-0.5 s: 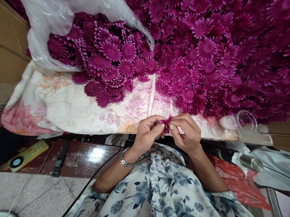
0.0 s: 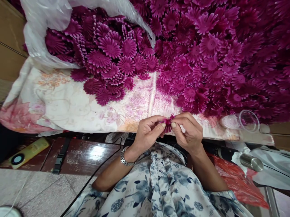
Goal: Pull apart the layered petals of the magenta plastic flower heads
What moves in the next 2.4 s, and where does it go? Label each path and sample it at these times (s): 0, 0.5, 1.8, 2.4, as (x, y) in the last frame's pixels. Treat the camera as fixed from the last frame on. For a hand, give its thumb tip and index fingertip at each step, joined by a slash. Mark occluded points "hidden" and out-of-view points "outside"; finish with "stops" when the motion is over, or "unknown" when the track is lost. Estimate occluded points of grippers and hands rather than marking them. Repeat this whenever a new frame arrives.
magenta layered plastic flower head: (168, 124) (169, 120) (162, 118) (172, 107)
left hand: (166, 124)/(168, 123) (163, 121)/(163, 126) (157, 115)/(156, 120) (159, 113)/(163, 109)
right hand: (173, 124)/(170, 125) (183, 118)/(180, 122) (188, 114)/(184, 120) (176, 111)/(171, 108)

